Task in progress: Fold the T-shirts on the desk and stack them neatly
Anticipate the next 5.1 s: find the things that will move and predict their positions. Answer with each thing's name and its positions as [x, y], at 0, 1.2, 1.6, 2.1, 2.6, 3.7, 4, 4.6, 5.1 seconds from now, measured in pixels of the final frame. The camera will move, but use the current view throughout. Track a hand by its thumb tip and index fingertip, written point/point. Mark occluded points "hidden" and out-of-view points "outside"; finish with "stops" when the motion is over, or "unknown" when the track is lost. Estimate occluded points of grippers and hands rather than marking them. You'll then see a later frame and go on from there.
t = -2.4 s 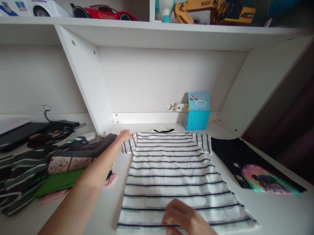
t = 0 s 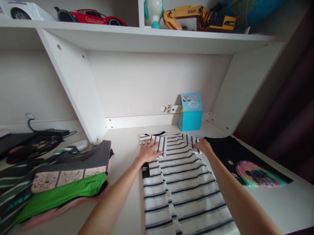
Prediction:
white T-shirt with black stripes: [178, 176] [170, 185] [167, 182] [164, 177] [163, 170] [168, 190] [171, 199] [166, 171] [165, 172]
left hand: [162, 152]/[159, 143] [154, 141]/[154, 137] [152, 144]/[151, 137] [155, 144]/[154, 137] [161, 149]/[153, 139] outside unknown
right hand: [195, 145]/[200, 144] [214, 201]/[204, 194] [190, 225]/[184, 219] [167, 161]/[167, 151] [164, 140]/[168, 135] outside outside/[213, 217] [174, 148]/[175, 150] [174, 150]/[174, 145]

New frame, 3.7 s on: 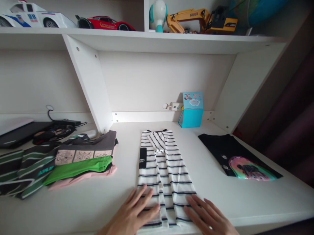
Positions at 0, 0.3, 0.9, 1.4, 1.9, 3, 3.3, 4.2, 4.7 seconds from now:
white T-shirt with black stripes: [163, 175] [164, 178] [163, 160] [163, 161] [166, 144] [166, 165] [167, 163] [176, 163] [241, 149]
right hand: outside/[185, 211] [206, 199]/[194, 188] [172, 141]/[173, 143] [172, 143]/[173, 139] [186, 163]/[179, 158] [171, 153]/[176, 142] [181, 154]/[184, 149] [193, 158]/[192, 154] [254, 147]/[250, 140]

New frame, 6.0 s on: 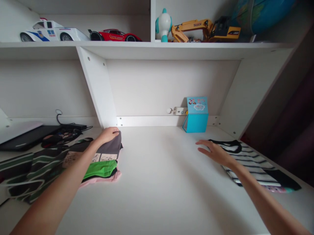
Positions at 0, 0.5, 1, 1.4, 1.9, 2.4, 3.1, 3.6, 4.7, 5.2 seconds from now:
dark gray CHINA print T-shirt: [102, 150] [172, 153] [213, 141] [185, 127] [172, 120] [171, 152] [163, 157] [170, 176] [170, 176] [172, 180]
left hand: [123, 134]/[121, 134] [178, 125]/[175, 126] [170, 134]/[170, 134] [151, 97]/[152, 92] [143, 88]/[144, 91] [174, 113]/[175, 115] [144, 99]/[142, 94] [162, 164]/[160, 151] unknown
right hand: [199, 148]/[195, 144] [184, 123]/[185, 121] [235, 81]/[228, 76] [232, 83]/[233, 81] [220, 90]/[215, 89] [174, 114]/[178, 118] [207, 94]/[206, 92] [177, 164]/[176, 153] [201, 170]/[202, 165] [213, 185]/[206, 168]

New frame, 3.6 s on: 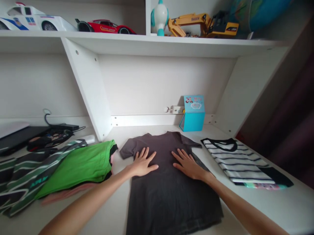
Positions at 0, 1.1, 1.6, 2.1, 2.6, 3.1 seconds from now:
right hand: [174, 165]/[173, 153] [199, 170]/[199, 165] [211, 187]/[203, 168] [179, 188]/[177, 169] [162, 201]/[162, 178] [162, 201]/[162, 178]

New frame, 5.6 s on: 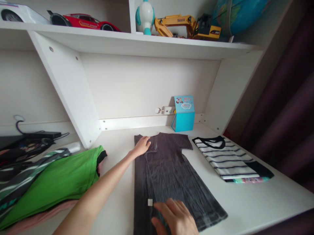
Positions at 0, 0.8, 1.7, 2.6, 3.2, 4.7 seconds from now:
dark gray CHINA print T-shirt: [170, 176] [170, 179] [163, 185] [161, 180] [161, 180] [161, 188]
left hand: [150, 142]/[151, 138] [152, 149]/[152, 143] [146, 148]/[146, 136] [150, 147]/[147, 141] [169, 142]/[166, 135] [136, 203]/[144, 199]
right hand: [152, 221]/[151, 207] [187, 146]/[189, 144] [170, 162]/[170, 157] [165, 173]/[164, 157] [165, 174]/[164, 158] [202, 192]/[191, 184]

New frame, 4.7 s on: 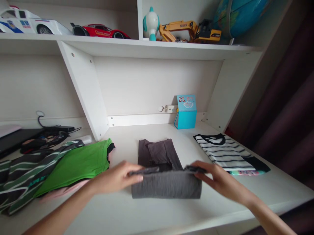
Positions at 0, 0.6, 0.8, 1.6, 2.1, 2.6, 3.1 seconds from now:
dark gray CHINA print T-shirt: [163, 170] [159, 157] [159, 158] [166, 150] [166, 161] [166, 167] [167, 166]
left hand: [142, 177]/[149, 177] [145, 143]/[144, 143] [144, 143]/[143, 141] [140, 143]/[145, 143] [178, 197]/[179, 185] [154, 162]/[150, 150] [149, 162]/[149, 149]
right hand: [197, 174]/[188, 169] [170, 140]/[169, 141] [169, 142]/[170, 138] [179, 170]/[174, 163] [182, 163]/[179, 163] [172, 160]/[175, 148] [183, 162]/[184, 158]

